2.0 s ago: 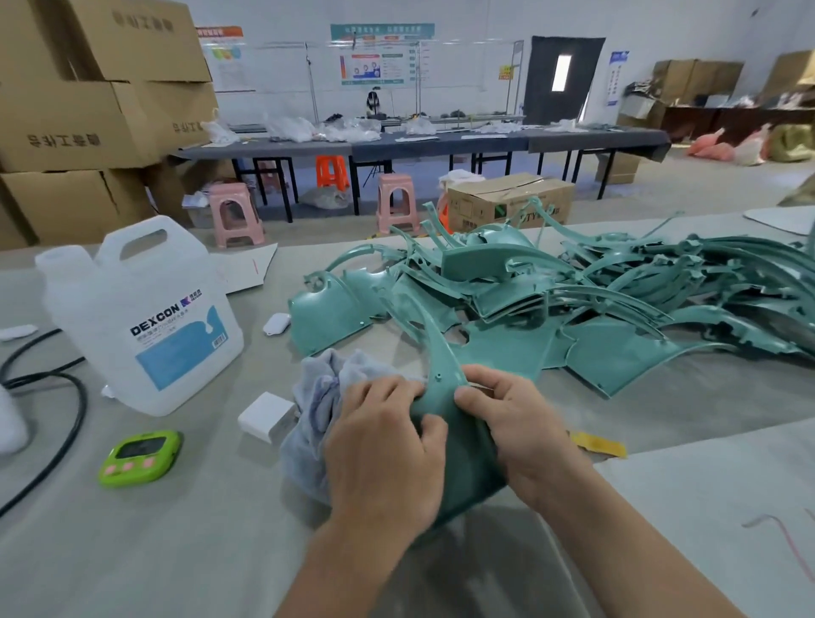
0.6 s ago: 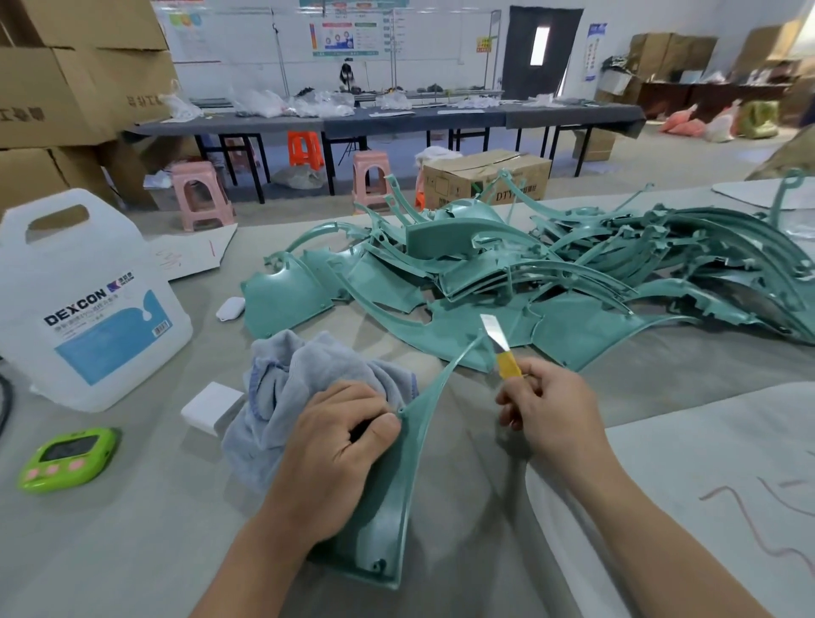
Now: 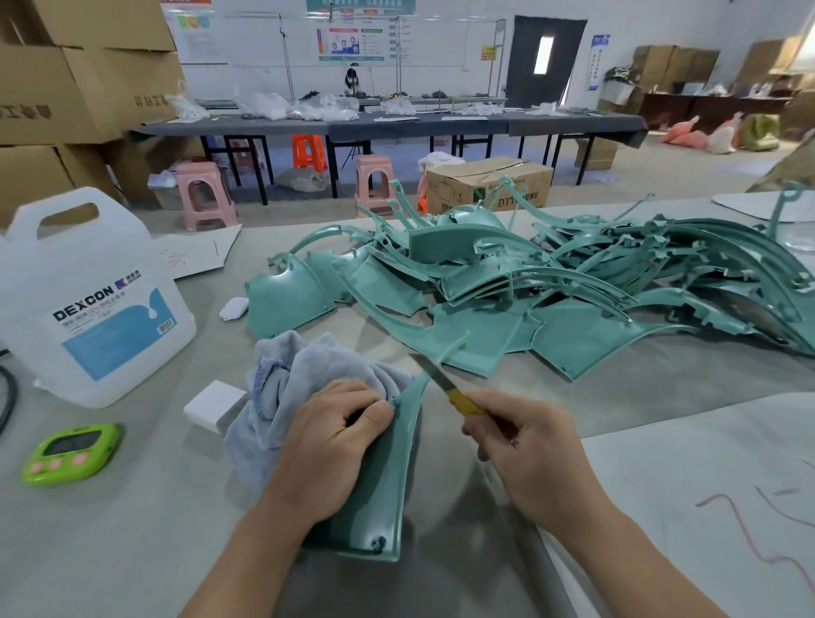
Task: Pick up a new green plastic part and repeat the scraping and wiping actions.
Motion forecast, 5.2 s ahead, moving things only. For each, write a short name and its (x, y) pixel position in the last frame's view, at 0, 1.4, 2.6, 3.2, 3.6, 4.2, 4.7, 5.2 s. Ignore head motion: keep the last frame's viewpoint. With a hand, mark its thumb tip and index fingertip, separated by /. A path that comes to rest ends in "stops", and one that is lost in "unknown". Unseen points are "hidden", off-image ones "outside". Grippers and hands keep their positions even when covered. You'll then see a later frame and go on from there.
green plastic part: (379, 478) (368, 451) (420, 453) (423, 458) (427, 452) (422, 447) (416, 436) (406, 421)
yellow-handled scraper knife: (456, 395) (470, 389) (501, 371) (450, 406) (460, 398) (474, 392) (485, 397) (468, 397)
left hand: (387, 398)/(388, 429) (353, 364)/(372, 388) (367, 397)/(371, 396) (374, 392)/(362, 381) (374, 393)/(364, 384) (366, 392)/(358, 379) (357, 389)/(349, 379) (349, 383)/(336, 381)
right hand: (468, 417)/(447, 405) (463, 422)/(455, 418) (501, 389)/(491, 399) (464, 414)/(477, 440) (474, 408)/(482, 427) (479, 404)/(486, 431) (489, 402)/(502, 431) (468, 411)/(461, 434)

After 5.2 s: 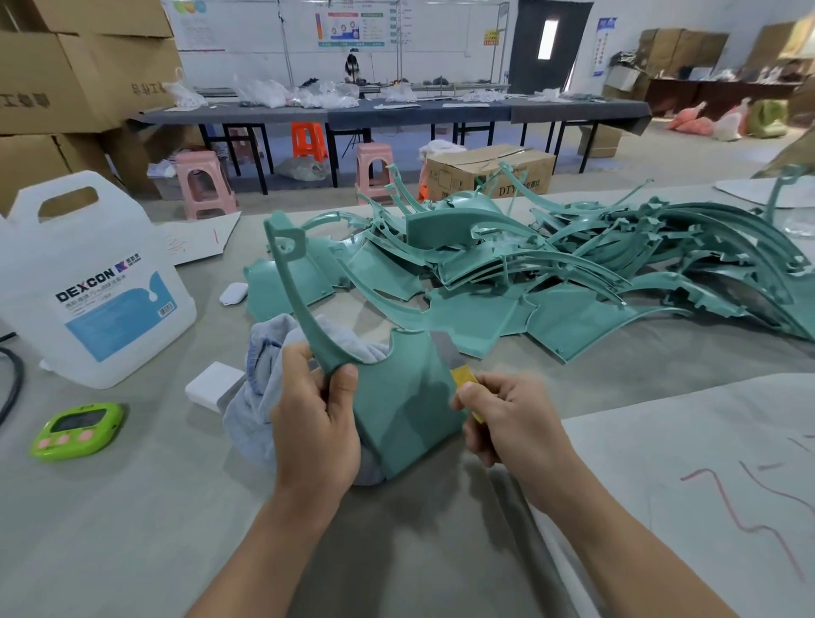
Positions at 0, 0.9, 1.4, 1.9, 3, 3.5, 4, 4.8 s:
green plastic part: (401, 398) (398, 393) (398, 389) (395, 387) hidden hidden (424, 377) (387, 405)
yellow-handled scraper knife: (460, 372) (469, 369) (475, 384) (492, 404) (304, 301) (313, 324) (351, 376) (405, 380)
right hand: (462, 389)/(455, 410) (469, 391)/(461, 410) (479, 403)/(474, 421) (493, 417)/(490, 432) (291, 326)/(262, 363) (305, 351)/(276, 392) (345, 400)/(323, 440) (415, 385)/(436, 422)

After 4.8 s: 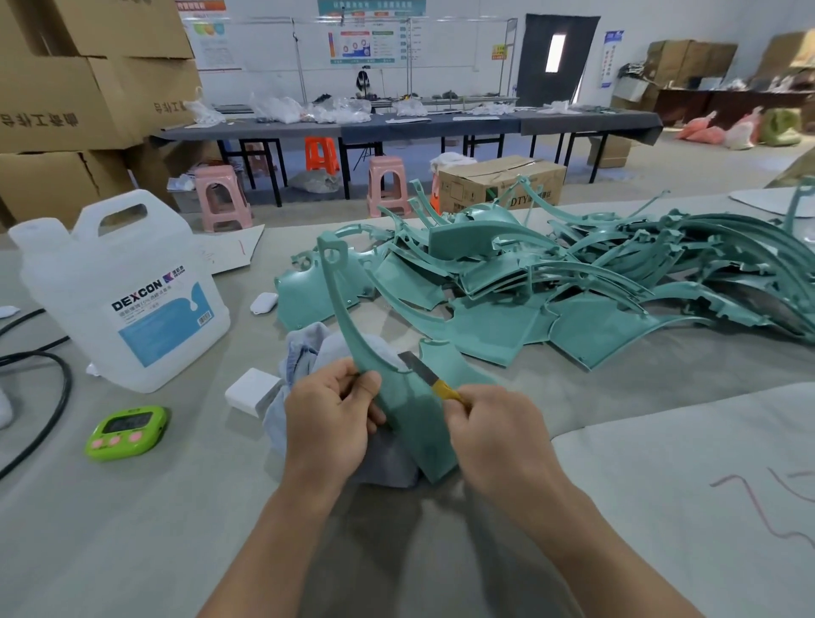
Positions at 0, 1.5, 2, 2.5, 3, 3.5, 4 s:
green plastic part: (420, 410) (426, 337) (436, 347) (417, 332) (395, 318) (355, 334) (305, 326)
yellow-handled scraper knife: (438, 386) (488, 416) (528, 338) (514, 365) (481, 429) (534, 407) (512, 453)
grey-blue cloth: (312, 363) (312, 363) (312, 363) (312, 363) (312, 363) (312, 363) (331, 417)
left hand: (369, 371)/(381, 370) (380, 370)/(373, 351) (384, 376)/(380, 356) (371, 365)/(373, 348) (355, 360)/(356, 342) (299, 348)/(300, 334) (242, 343)/(241, 326)
right hand: (447, 391)/(469, 427) (476, 417)/(477, 429) (511, 344)/(515, 360) (498, 374)/(505, 386) (475, 439)/(479, 452) (559, 383)/(584, 418) (321, 432)/(352, 359)

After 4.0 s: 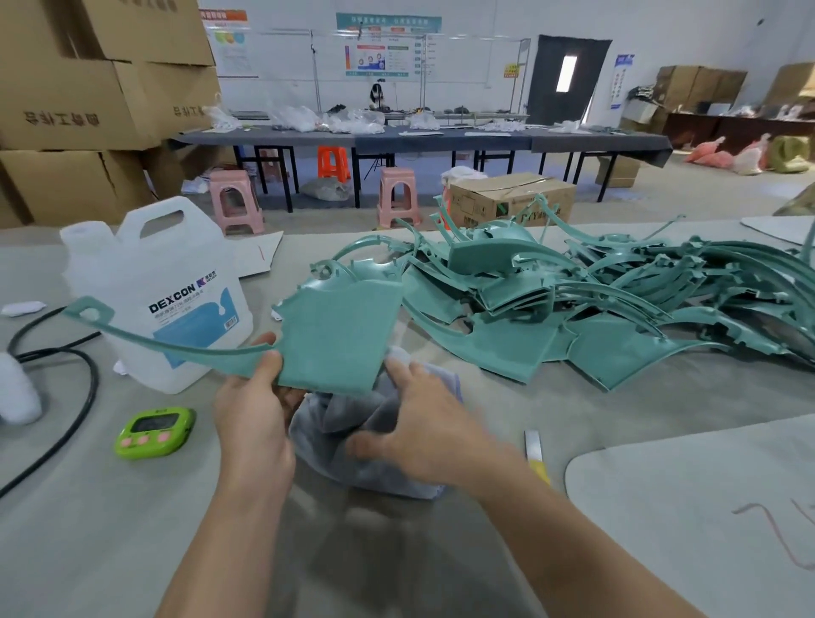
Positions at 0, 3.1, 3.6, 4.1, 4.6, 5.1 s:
green plastic part: (334, 335) (292, 421) (405, 414) (597, 438) outside outside
grey-blue cloth: (363, 427) (463, 354) (492, 349) stops
left hand: (273, 350)/(273, 333) (370, 370)/(387, 392) (376, 386)/(387, 375) (574, 502)/(570, 391) outside outside
right hand: (350, 441)/(378, 370) (472, 332)/(474, 315) (442, 406)/(459, 347) (657, 454)/(645, 447) outside outside

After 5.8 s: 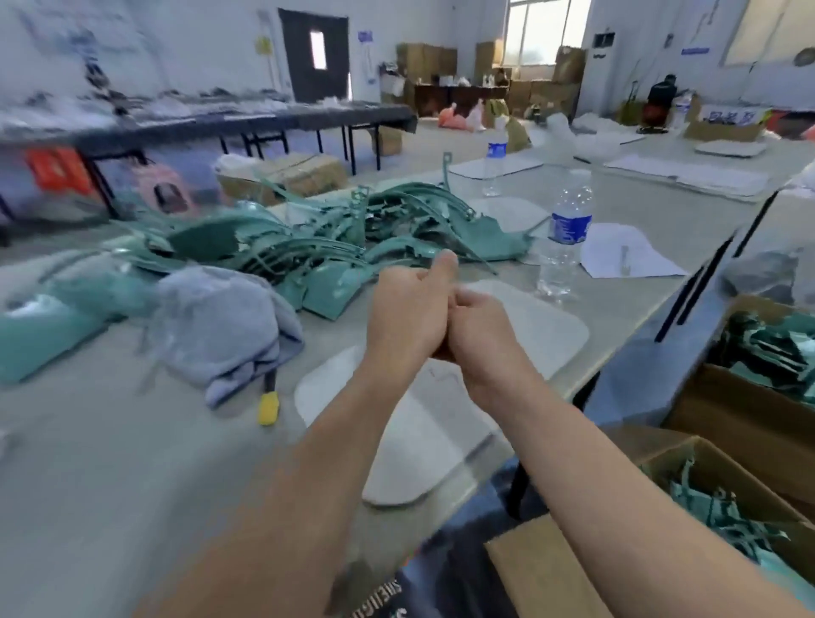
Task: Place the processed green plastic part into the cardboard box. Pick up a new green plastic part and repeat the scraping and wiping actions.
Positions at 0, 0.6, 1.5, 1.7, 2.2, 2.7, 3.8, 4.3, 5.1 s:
green plastic part: (256, 258) (256, 258) (246, 261) (267, 255) (156, 258) (139, 338) (107, 349) (106, 359) (169, 360)
yellow-handled scraper knife: (269, 400) (269, 400) (269, 400) (269, 400) (269, 400) (269, 400) (271, 374) (281, 359) (144, 320)
grey-blue cloth: (223, 325) (198, 338) (178, 349) (174, 348) (123, 338) (46, 333) stops
left hand: (451, 254)/(445, 306) (157, 357)/(106, 319) (169, 385)/(137, 342) (168, 382)/(131, 341) (124, 360)/(37, 323) (89, 354)/(91, 355) (91, 381)/(83, 367) (85, 388)/(80, 383) (136, 373)/(134, 383)
right hand: (435, 328)/(416, 323) (197, 319)/(182, 300) (262, 239)/(244, 220) (272, 140)/(266, 132) (238, 134)/(221, 140) (266, 324)/(256, 329) (262, 376)/(288, 374) (289, 358)/(299, 364) (162, 337)/(151, 339)

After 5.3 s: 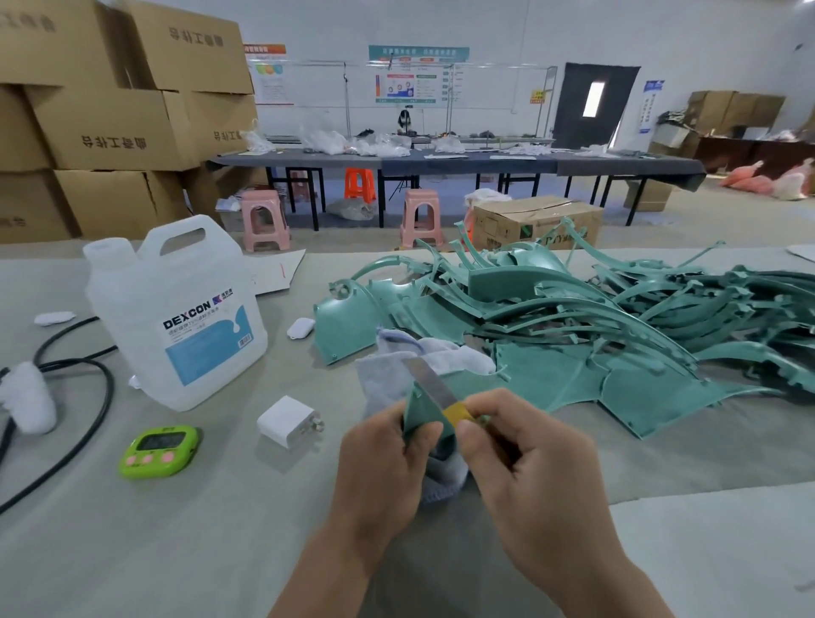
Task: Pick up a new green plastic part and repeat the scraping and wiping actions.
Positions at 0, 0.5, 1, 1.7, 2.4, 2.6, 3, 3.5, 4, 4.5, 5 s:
green plastic part: (439, 398) (450, 401) (448, 403) (441, 399) (427, 407) (428, 413) (427, 418) (428, 420) (424, 420) (405, 403) (410, 409)
yellow-handled scraper knife: (451, 408) (517, 387) (518, 400) (567, 394) (505, 397) (522, 402) (531, 395) (537, 400) (530, 413) (492, 436) (504, 428)
left hand: (436, 421)/(424, 431) (438, 421)/(425, 428) (435, 421)/(426, 424) (431, 419)/(420, 428) (426, 431)/(422, 403) (431, 440)/(425, 408) (425, 442)/(424, 408) (419, 442)/(425, 415) (416, 439)/(420, 403) (399, 431)/(405, 401) (403, 432)/(406, 393)
right hand: (460, 426)/(458, 427) (517, 399)/(518, 416) (521, 410)/(522, 427) (567, 398)/(565, 416) (507, 403)/(495, 422) (525, 407)/(513, 422) (539, 400)/(523, 412) (545, 409)/(546, 444) (535, 416)/(540, 451) (496, 441)/(499, 482) (507, 434)/(511, 456)

